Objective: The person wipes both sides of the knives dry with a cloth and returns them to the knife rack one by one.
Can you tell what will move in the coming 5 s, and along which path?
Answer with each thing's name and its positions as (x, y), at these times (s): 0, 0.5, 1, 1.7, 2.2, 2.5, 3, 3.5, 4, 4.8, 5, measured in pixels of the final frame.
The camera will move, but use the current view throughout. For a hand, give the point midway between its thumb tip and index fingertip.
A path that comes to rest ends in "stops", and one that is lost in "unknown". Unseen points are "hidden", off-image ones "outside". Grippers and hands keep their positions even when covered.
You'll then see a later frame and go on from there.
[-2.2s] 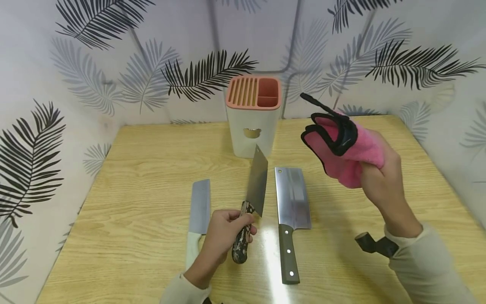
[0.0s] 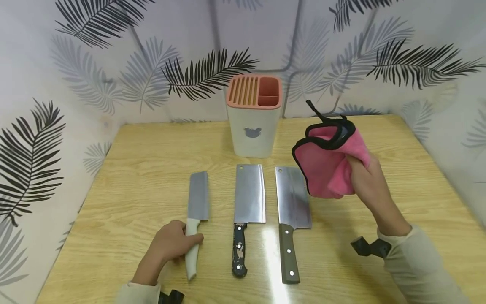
white-handled knife: (194, 220) (213, 200) (261, 155) (265, 202) (269, 155) (265, 198) (270, 199) (277, 156) (269, 203) (273, 199) (269, 197)
pink cloth with black trim: (330, 160) (325, 157) (257, 196) (304, 148) (257, 198) (278, 177) (337, 133) (262, 205) (277, 174) (319, 138) (325, 139)
left hand: (201, 231) (225, 211) (256, 204) (267, 219) (256, 207) (270, 212) (268, 208) (266, 215) (274, 206) (274, 214) (274, 210)
right hand: (338, 154) (331, 153) (260, 197) (309, 143) (261, 201) (280, 181) (341, 133) (266, 207) (279, 171) (322, 131) (324, 136)

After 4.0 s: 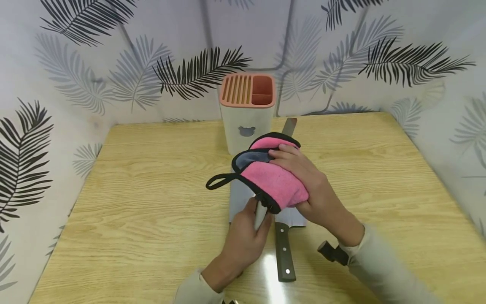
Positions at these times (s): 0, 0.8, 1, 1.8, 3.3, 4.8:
white-handled knife: (264, 202) (268, 198) (264, 196) (270, 200) (198, 211) (203, 215)
pink cloth with black trim: (271, 173) (312, 137) (318, 138) (274, 170) (350, 187) (350, 187)
left hand: (269, 205) (269, 213) (269, 208) (270, 209) (203, 212) (215, 102)
right hand: (273, 171) (315, 129) (318, 134) (281, 169) (310, 192) unknown

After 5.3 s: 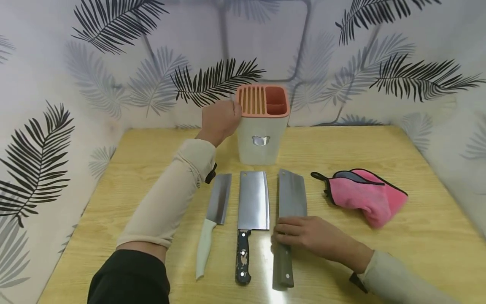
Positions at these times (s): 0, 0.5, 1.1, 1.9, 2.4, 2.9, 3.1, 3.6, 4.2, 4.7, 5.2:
cleaver with worn black handle: (250, 221) (250, 221) (250, 221) (250, 221) (250, 221) (250, 221) (250, 221) (250, 221) (247, 214) (260, 189) hidden
cleaver with olive-brown handle: hidden hidden (290, 48) (269, 79) (264, 89) stops

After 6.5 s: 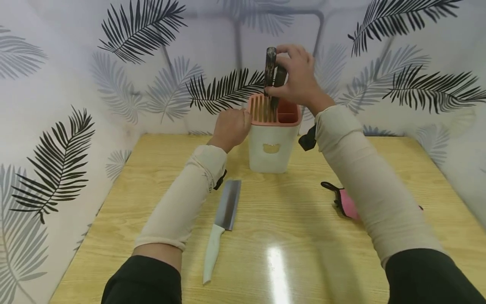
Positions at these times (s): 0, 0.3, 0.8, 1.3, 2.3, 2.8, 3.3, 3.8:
white-handled knife: (221, 225) (221, 225) (221, 225) (221, 225) (233, 230) (275, 184) (276, 66) (264, 85)
right hand: (267, 83) (269, 89) (266, 87) (245, 161) (227, 240) (273, 179) (279, 61) (266, 75)

